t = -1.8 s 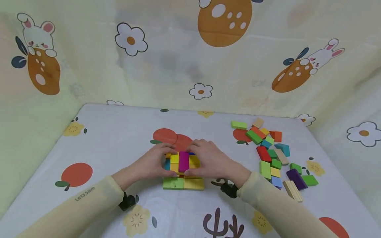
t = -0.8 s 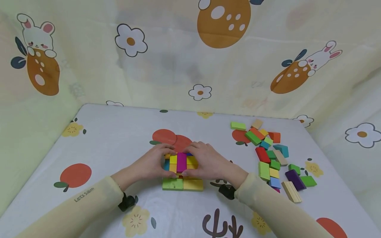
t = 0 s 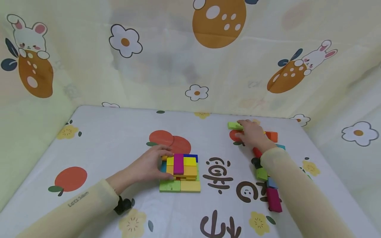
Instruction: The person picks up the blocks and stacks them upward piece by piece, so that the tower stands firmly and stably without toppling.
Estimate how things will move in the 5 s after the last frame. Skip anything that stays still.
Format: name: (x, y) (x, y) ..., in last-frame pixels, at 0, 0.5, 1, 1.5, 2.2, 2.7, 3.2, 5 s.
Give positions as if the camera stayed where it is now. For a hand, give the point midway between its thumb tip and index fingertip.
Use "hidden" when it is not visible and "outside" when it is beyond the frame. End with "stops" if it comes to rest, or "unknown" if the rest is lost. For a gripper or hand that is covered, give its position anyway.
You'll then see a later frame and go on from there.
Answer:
light green rectangular block: (235, 126) (229, 132) (226, 135) (197, 153) (188, 163) stops
green rectangular block: (250, 137) (250, 137) (250, 137) (250, 137) (250, 137) (250, 137) (250, 137) (225, 151)
right hand: (241, 128) (234, 132) (234, 137) (207, 153) (197, 164) (197, 164) (199, 158) (237, 152)

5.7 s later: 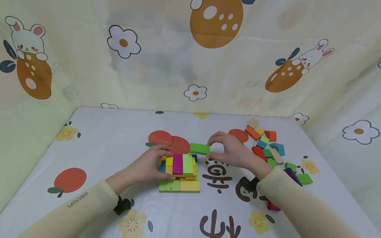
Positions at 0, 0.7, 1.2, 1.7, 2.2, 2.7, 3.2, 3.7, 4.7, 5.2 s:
green rectangular block: (199, 149) (183, 154) stops
right hand: (214, 151) (197, 155) (197, 156) (197, 156) (196, 154) (195, 162) (196, 163) (195, 163) (197, 153) (243, 126)

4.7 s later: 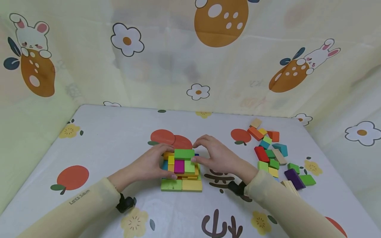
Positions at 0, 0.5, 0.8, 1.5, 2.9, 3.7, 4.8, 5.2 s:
orange rectangular block: (256, 133) (255, 133) (254, 133) (219, 162) (185, 164) stops
right hand: (200, 153) (246, 126) (262, 134) (230, 162) (200, 165) (196, 160) (192, 160) (193, 160)

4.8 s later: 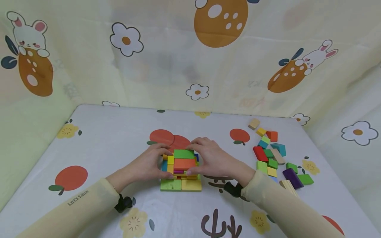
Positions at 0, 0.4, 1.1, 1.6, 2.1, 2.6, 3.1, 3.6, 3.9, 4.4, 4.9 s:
red rectangular block: (261, 155) (261, 155) (261, 155) (259, 151) (235, 155) (236, 156) (214, 146) (186, 151) stops
right hand: (192, 160) (192, 160) (238, 139) (266, 159) (244, 157) (246, 158) (227, 150) (200, 152) (198, 152) (200, 149) (258, 155)

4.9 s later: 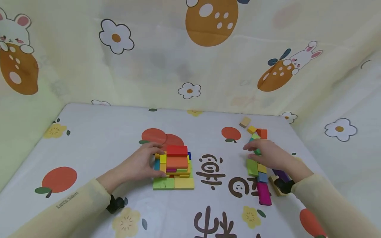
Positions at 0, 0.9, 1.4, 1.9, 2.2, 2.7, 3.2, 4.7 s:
light green rectangular block: (252, 168) (247, 165) (238, 170) (225, 166) (201, 157) (183, 160) (181, 161) (177, 159)
right hand: (248, 152) (246, 163) (247, 170) (236, 167) (216, 159) (198, 160) (196, 160) (193, 160)

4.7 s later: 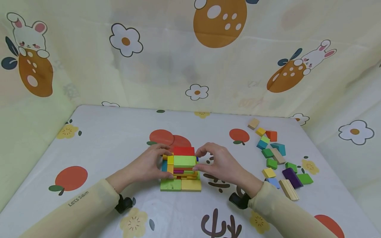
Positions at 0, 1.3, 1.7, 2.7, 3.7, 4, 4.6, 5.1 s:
left hand: (180, 164) (186, 161) stops

